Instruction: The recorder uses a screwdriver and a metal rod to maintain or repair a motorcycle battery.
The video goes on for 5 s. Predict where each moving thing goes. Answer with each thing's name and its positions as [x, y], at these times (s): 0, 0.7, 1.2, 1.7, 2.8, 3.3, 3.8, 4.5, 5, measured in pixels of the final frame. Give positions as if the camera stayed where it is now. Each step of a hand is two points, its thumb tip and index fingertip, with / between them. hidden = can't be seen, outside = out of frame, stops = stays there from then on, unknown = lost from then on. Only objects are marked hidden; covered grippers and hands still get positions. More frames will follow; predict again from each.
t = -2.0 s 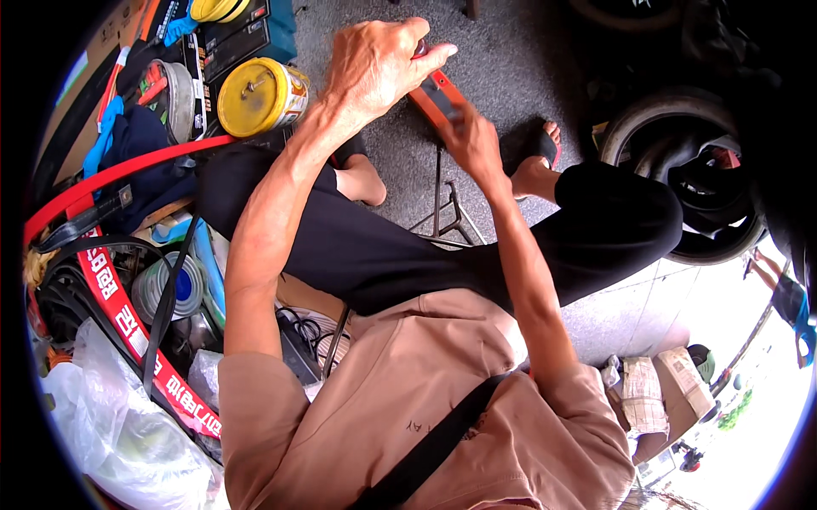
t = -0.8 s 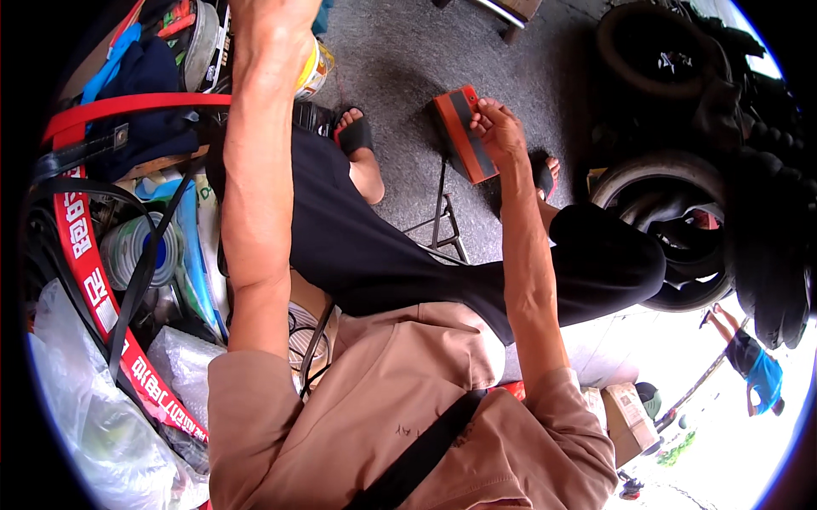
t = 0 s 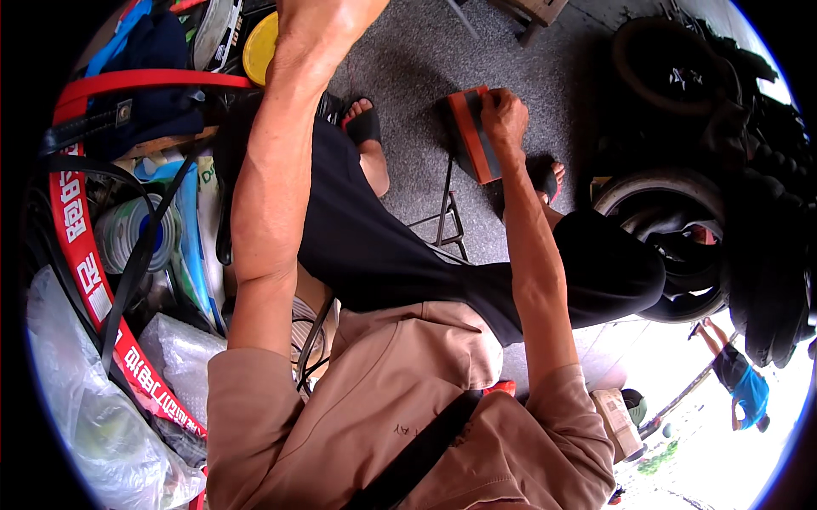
red-handled screwdriver: [458, 13] [417, 14] [420, 17] hidden hidden hidden hidden hidden [427, 43]
left hand: outside outside outside outside outside outside outside outside [471, 8]/[421, 0]
right hand: [487, 95]/[490, 95] [489, 101]/[491, 96] [489, 100]/[494, 95] [487, 96]/[493, 101] [485, 97]/[491, 98] [483, 93]/[488, 100] [484, 97]/[492, 97] [477, 106]/[487, 119] [436, 246]/[434, 240]

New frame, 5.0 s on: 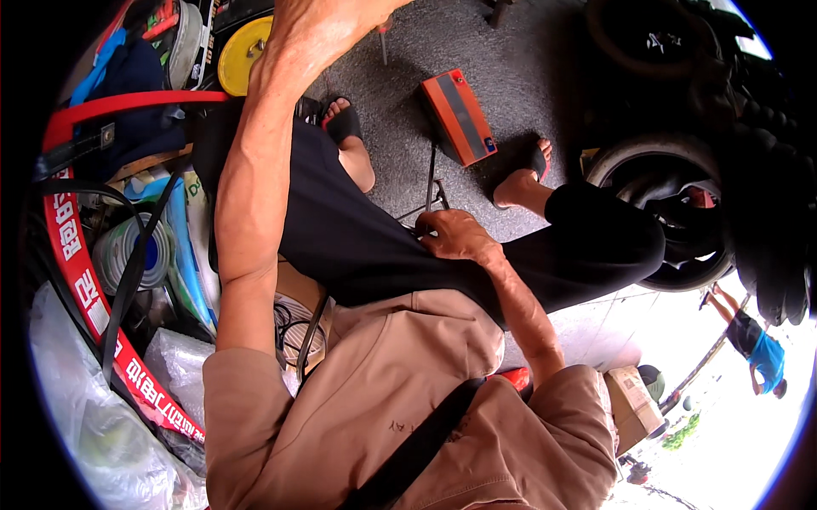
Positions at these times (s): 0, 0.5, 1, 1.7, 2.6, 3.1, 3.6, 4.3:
metal T-handle socket wrench: [429, 204] [558, 162] [604, 86] [643, 110] [637, 97] [610, 57] [607, 56] [601, 100]
left hand: outside [405, 19]/[374, 13] [418, 50]/[406, 30] [414, 117]/[416, 105] [421, 120]/[424, 105] [414, 128]/[415, 118] [416, 123]/[407, 125] [415, 126]/[411, 125]
right hand: [427, 235]/[425, 229] [548, 132]/[551, 130] [558, 70]/[562, 71] [544, 66]/[557, 75] [541, 73]/[548, 63] [539, 52]/[544, 29] [527, 64]/[539, 63] [542, 71]/[550, 66]

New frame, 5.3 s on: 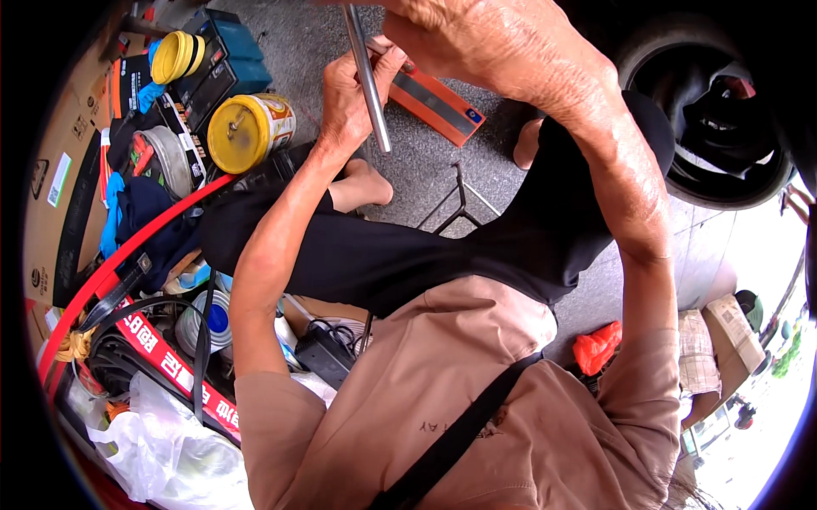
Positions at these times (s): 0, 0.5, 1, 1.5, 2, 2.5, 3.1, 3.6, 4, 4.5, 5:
metal T-handle socket wrench: [363, 51] [387, 35] [381, 42] [380, 33] [392, 42] [405, 35] [382, 28] [397, 33] [369, 25] [401, 25] [386, 28]
left hand: [404, 55]/[397, 72] [416, 51]/[412, 50] [410, 49]/[408, 47] [403, 40]/[398, 41] [405, 44]/[398, 47] [429, 56]/[424, 50] [419, 48]/[413, 47] [420, 52]/[413, 50] [408, 42]/[405, 39] [428, 45]/[425, 42] [414, 43]/[413, 39]
right hand: [371, 22]/outside [419, 43]/[404, 5] [399, 45]/[386, 5] [391, 15]/[419, 2] [417, 55]/[380, 20] [414, 11]/outside [386, 29]/outside [394, 15]/outside outside [696, 420]/[613, 425] [697, 497]/[617, 463]

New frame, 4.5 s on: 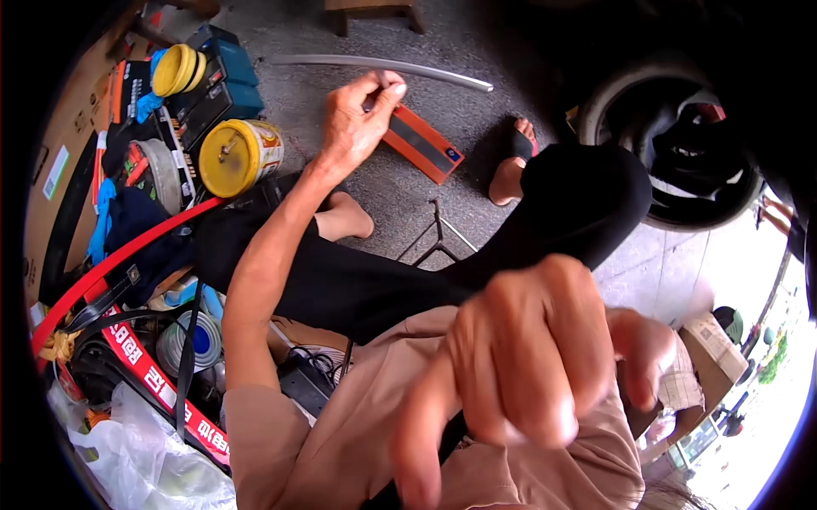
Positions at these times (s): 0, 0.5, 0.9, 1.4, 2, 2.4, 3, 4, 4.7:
metal T-handle socket wrench: [383, 69] [369, 71] [369, 73] [378, 73] [368, 66] [367, 71] [367, 85] [431, 106] [433, 115]
left hand: [406, 89]/[403, 85] [394, 87]/[392, 82] [391, 89]/[390, 87] [394, 88]/[388, 86] [395, 89]/[390, 89] [395, 86]/[391, 87] [384, 93]/[379, 89] [454, 124]/[440, 123] [455, 137]/[439, 137]
right hand: [658, 390]/[584, 411] [681, 459]/[595, 445] [627, 493]/[582, 445] [390, 82]/[407, 75] [378, 59]/[386, 44] [394, 19]/[429, 36] [387, 37]/[418, 40] [437, 105]/[463, 96] [449, 130]/[469, 116]

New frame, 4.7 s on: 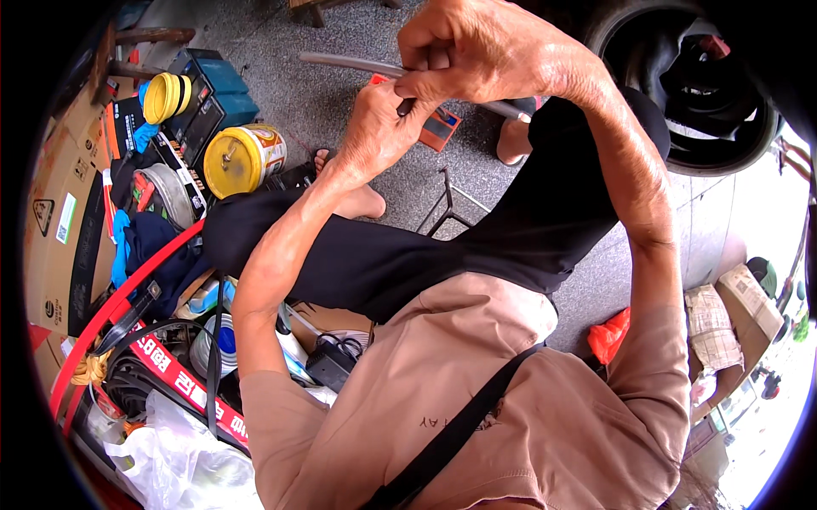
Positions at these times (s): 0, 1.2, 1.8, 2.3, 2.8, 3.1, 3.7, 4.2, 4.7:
metal T-handle socket wrench: [411, 79] [458, 122] [364, 127] [408, 107] [397, 113] [392, 90] [423, 100] [408, 89] [445, 107]
left hand: [444, 98]/[429, 101] [461, 140]/[465, 130] [412, 127]/[410, 121] [429, 113]/[425, 116] [424, 107]/[413, 118] [418, 99]/[413, 99] [449, 116]/[451, 107] [434, 108]/[430, 104] [465, 146]/[464, 128]
right hand: [419, 88]/[442, 71] [441, 108]/[436, 84] [404, 132]/[412, 103] [402, 70]/[395, 57] [420, 106]/[415, 76] [420, 89]/[445, 60] [467, 97]/[403, 73] [445, 48]/[486, 21] [465, 87]/[468, 67]

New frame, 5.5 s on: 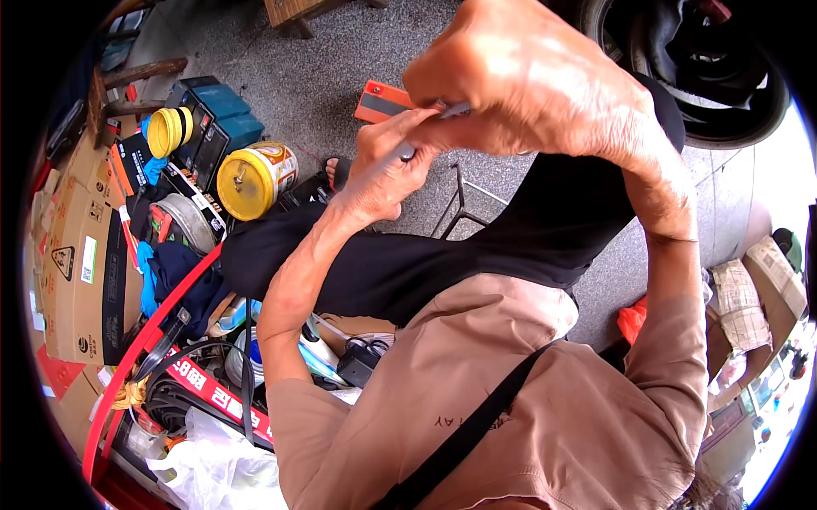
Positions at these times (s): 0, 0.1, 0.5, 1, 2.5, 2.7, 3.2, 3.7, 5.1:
red-handled screwdriver: hidden hidden hidden [310, 166] [399, 78] [399, 75] [406, 73] [410, 72] [333, 64]
metal T-handle socket wrench: [428, 125] [410, 137] [400, 150] [207, 136] [278, 95] [278, 97] [284, 100] [291, 99] [289, 112]
left hand: [446, 141]/[439, 130] [446, 139]/[440, 126] [431, 142]/[431, 138] [233, 106]/[260, 93] [264, 88]/[276, 87] [269, 86]/[279, 87] [276, 85]/[286, 85] [280, 84]/[289, 84] [276, 99]/[288, 101]
right hand: [476, 136]/[466, 108] [413, 88]/[428, 65] outside [413, 118]/[419, 115] [390, 87]/[387, 74] [392, 86]/[388, 73] [399, 83]/[395, 69] [404, 81]/[399, 68] [338, 65]/[331, 43]

